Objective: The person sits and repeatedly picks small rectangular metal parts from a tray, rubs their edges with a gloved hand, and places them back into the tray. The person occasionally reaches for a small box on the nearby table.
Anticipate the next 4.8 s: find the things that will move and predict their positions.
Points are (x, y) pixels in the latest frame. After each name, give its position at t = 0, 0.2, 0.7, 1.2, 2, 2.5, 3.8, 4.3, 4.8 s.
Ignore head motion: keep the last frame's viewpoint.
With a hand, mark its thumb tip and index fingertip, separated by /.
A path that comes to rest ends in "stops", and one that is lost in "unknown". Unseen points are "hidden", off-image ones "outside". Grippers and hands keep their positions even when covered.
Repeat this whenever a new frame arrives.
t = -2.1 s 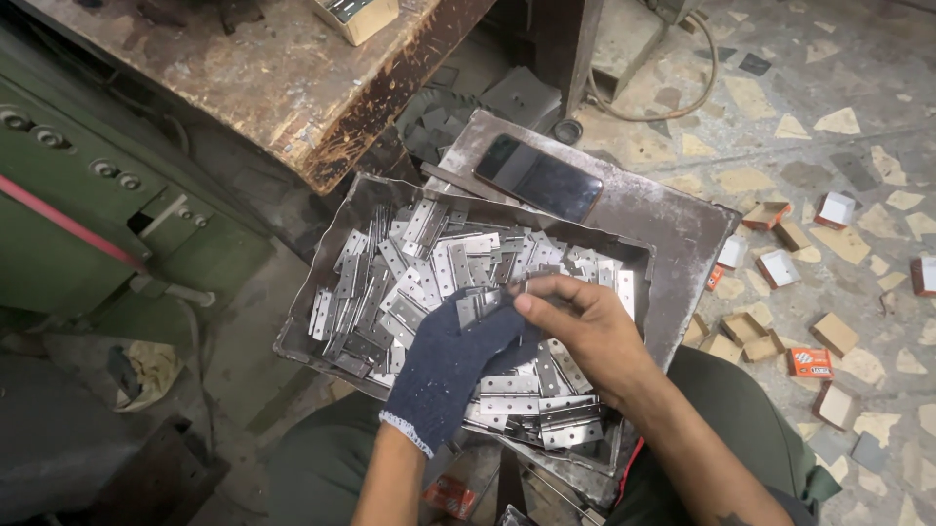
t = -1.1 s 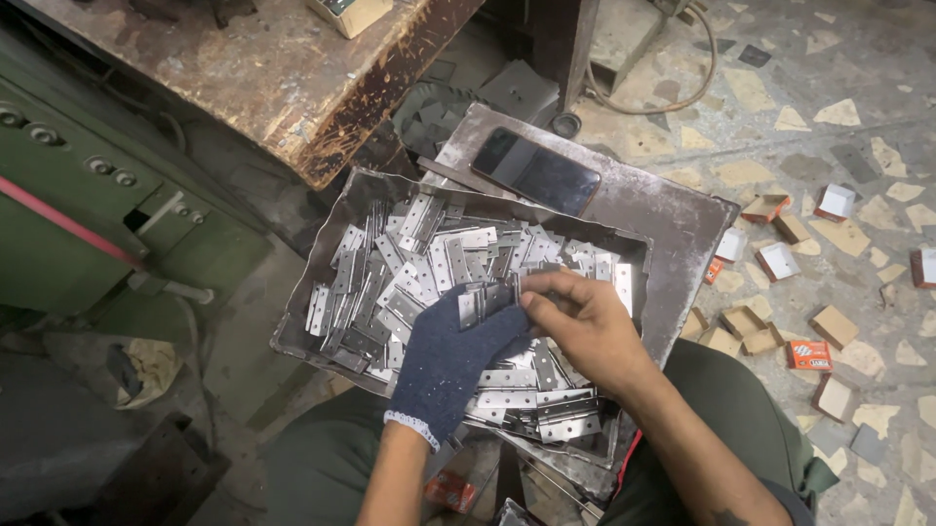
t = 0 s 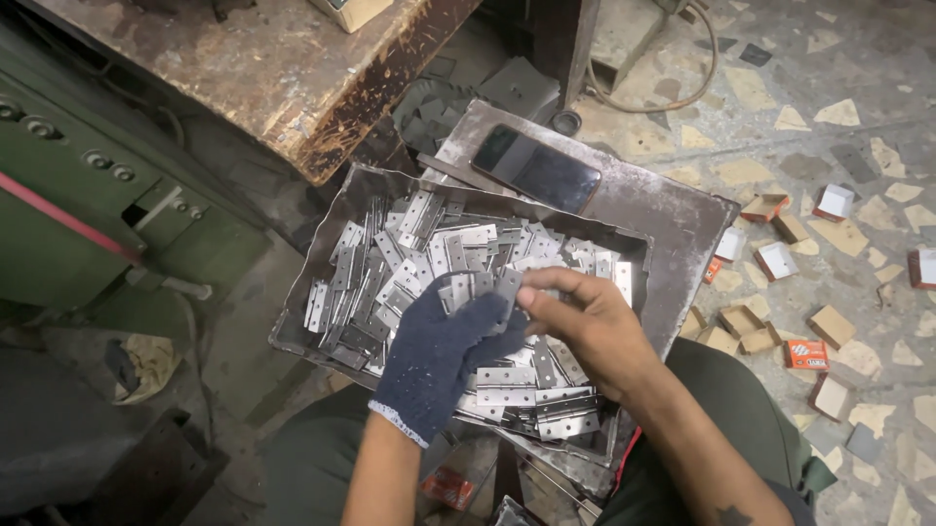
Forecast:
stack of metal hinges: (468, 292) (474, 295) (472, 297) (476, 299) (481, 303) (477, 294) (472, 290) (485, 294) (494, 292)
left hand: (492, 302)/(502, 287) (495, 302)/(509, 291) (494, 306)/(510, 298) (501, 301)/(514, 294) (515, 316)/(515, 290) (488, 312)/(501, 291) (497, 304)/(509, 290) (505, 302)/(510, 277) (510, 307)/(509, 273)
right hand: (529, 298)/(516, 288) (525, 306)/(516, 295) (528, 305)/(518, 294) (526, 306)/(517, 291) (525, 305)/(516, 290) (553, 272)/(540, 282) (531, 293)/(517, 282) (530, 298)/(518, 293) (523, 305)/(515, 290)

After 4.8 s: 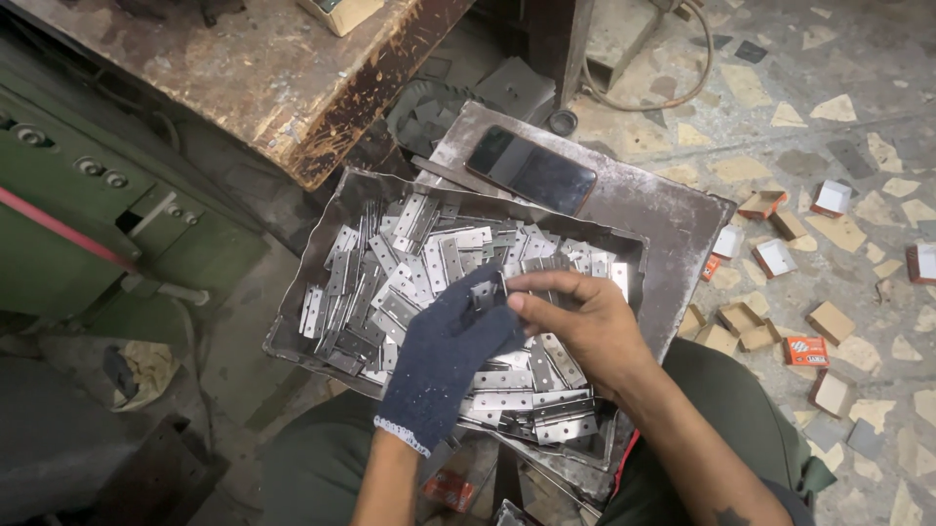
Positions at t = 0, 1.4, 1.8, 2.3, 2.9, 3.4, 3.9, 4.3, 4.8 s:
stack of metal hinges: (486, 294) (482, 294) (469, 288) (491, 295) (492, 297) (493, 297) (476, 293) (478, 279) (504, 292)
left hand: (502, 308)/(501, 274) (496, 307)/(504, 285) (474, 298)/(486, 275) (500, 311)/(509, 292) (502, 314)/(511, 295) (506, 316)/(510, 293) (480, 305)/(489, 283) (462, 297)/(470, 273) (496, 313)/(501, 294)
right hand: (515, 306)/(508, 291) (524, 288)/(512, 303) (544, 278)/(535, 251) (519, 303)/(511, 288) (517, 305)/(510, 292) (522, 303)/(513, 289) (535, 282)/(522, 289) (537, 285)/(528, 261) (517, 304)/(511, 288)

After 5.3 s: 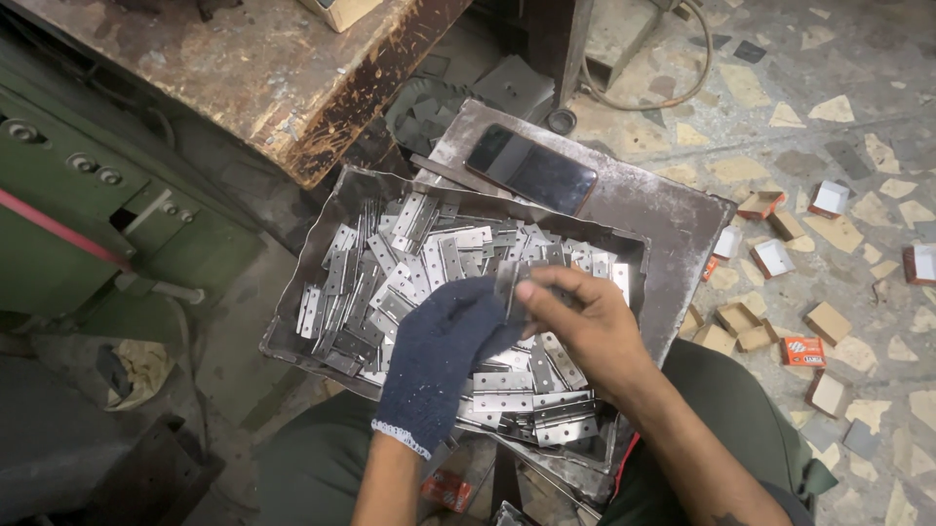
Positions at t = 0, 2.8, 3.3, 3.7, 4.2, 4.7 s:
small brown cardboard box: (344, 12) hidden hidden hidden (487, 278) (520, 258)
stack of metal hinges: hidden outside (397, 47) (395, 47) (435, 168) (481, 308)
left hand: (496, 306)/(504, 288) (384, 25)/(356, 28) (400, 53)/(376, 41) (409, 68)/(378, 41) (459, 270)/(485, 247) (454, 291)/(491, 274)

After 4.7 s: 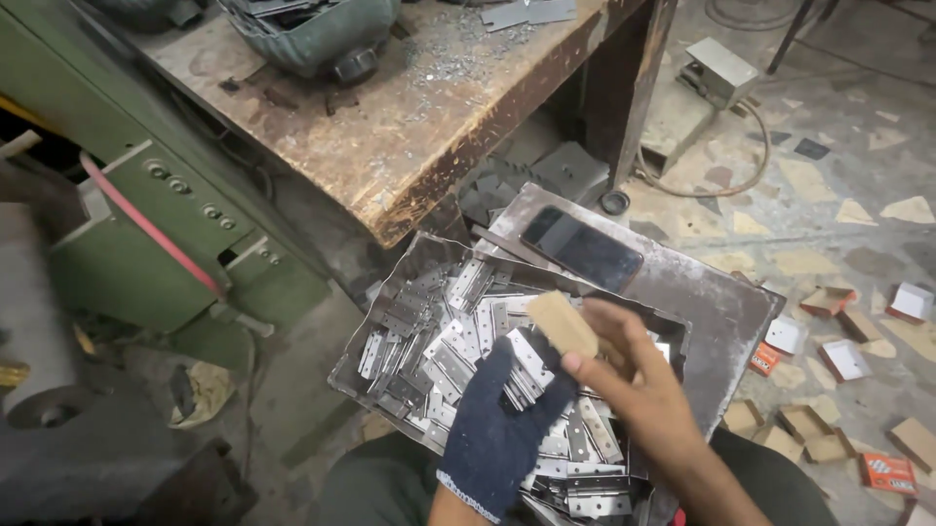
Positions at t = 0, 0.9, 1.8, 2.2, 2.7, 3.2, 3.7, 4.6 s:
small brown cardboard box: (563, 326) hidden (770, 289) stops
stack of metal hinges: (525, 368) (526, 385) (517, 372) (516, 373) (510, 369) (522, 392) (514, 377) (497, 367)
left hand: (502, 350)/(536, 337) (544, 410)/(556, 371) (554, 378)/(562, 362) (542, 399)/(559, 373) (546, 379)/(553, 368) (545, 396)/(559, 379) (544, 394)/(559, 378) (523, 380)/(531, 364)
right hand: (572, 360)/(586, 306) (557, 364)/(542, 343) (561, 354)/(552, 332) (581, 341)/(568, 319) (556, 363)/(544, 357) (576, 335)/(543, 338) (566, 340)/(542, 341) (588, 345)/(581, 320)

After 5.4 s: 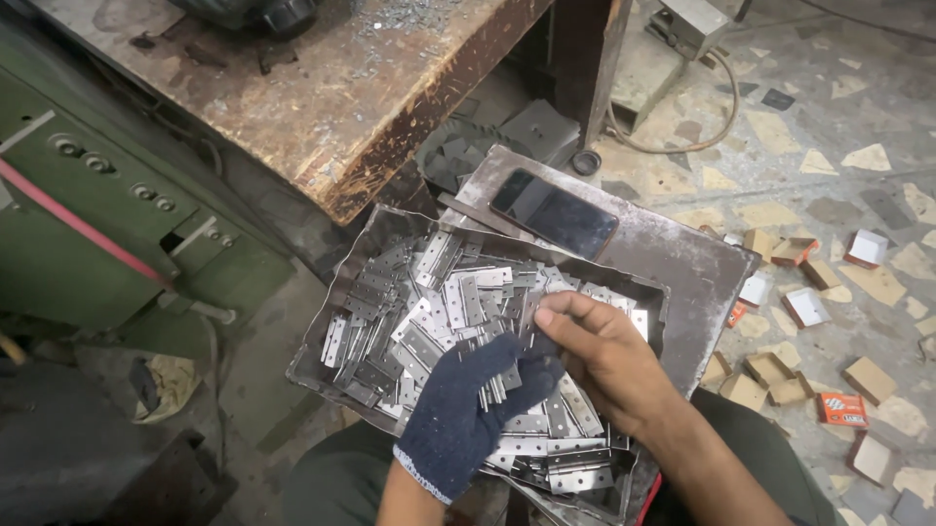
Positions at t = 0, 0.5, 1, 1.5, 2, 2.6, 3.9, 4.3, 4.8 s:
stack of metal hinges: (490, 362) (496, 348) (475, 340) (479, 326) (489, 345) (491, 341) (491, 333) (494, 338) (489, 343)
left hand: (517, 366)/(536, 349) (525, 342)/(539, 334) (492, 351)/(496, 323) (508, 357)/(517, 327) (510, 392)/(523, 353) (522, 330)/(536, 328) (507, 379)/(526, 348) (531, 342)/(537, 332) (512, 341)/(516, 348)
right hand: (543, 319)/(533, 315) (538, 321)/(528, 313) (577, 286)/(560, 287) (548, 310)/(534, 302) (536, 329)/(521, 315) (536, 329)/(527, 315) (540, 318)/(528, 315) (534, 331)/(531, 322) (547, 320)/(540, 319)

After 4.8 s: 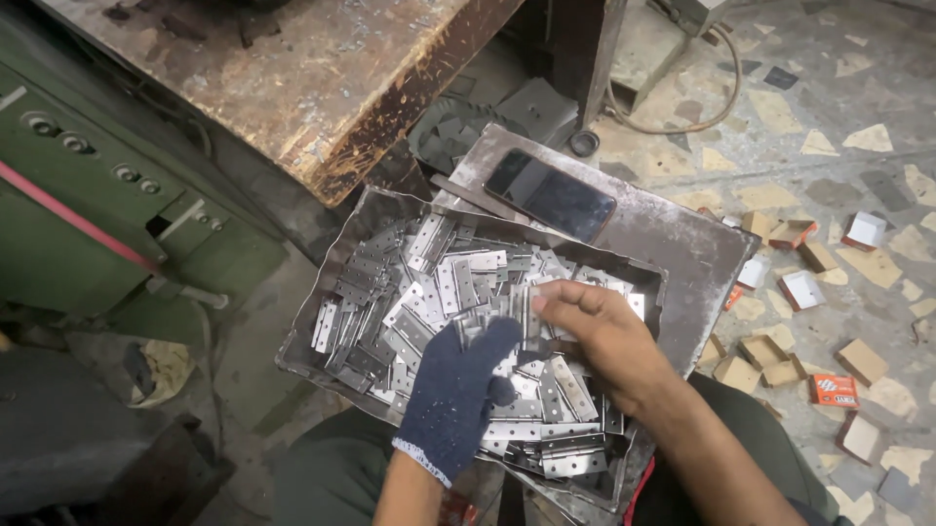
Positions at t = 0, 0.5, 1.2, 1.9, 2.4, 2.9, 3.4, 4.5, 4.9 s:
stack of metal hinges: (481, 332) (470, 325) (476, 334) (478, 332) (471, 334) (472, 322) (474, 330) (468, 314) (478, 320)
left hand: (505, 330)/(509, 337) (494, 368)/(517, 325) (509, 368)/(530, 325) (513, 346)/(532, 318) (511, 359)/(521, 315) (498, 346)/(516, 323) (507, 359)/(521, 318) (490, 325)/(498, 301) (506, 325)/(519, 316)
right hand: (541, 309)/(534, 307) (561, 285)/(557, 248) (527, 315)/(518, 312) (523, 316)/(512, 310) (549, 290)/(528, 303) (551, 299)/(538, 285) (528, 318)/(517, 313) (554, 296)/(546, 262) (534, 311)/(518, 307)

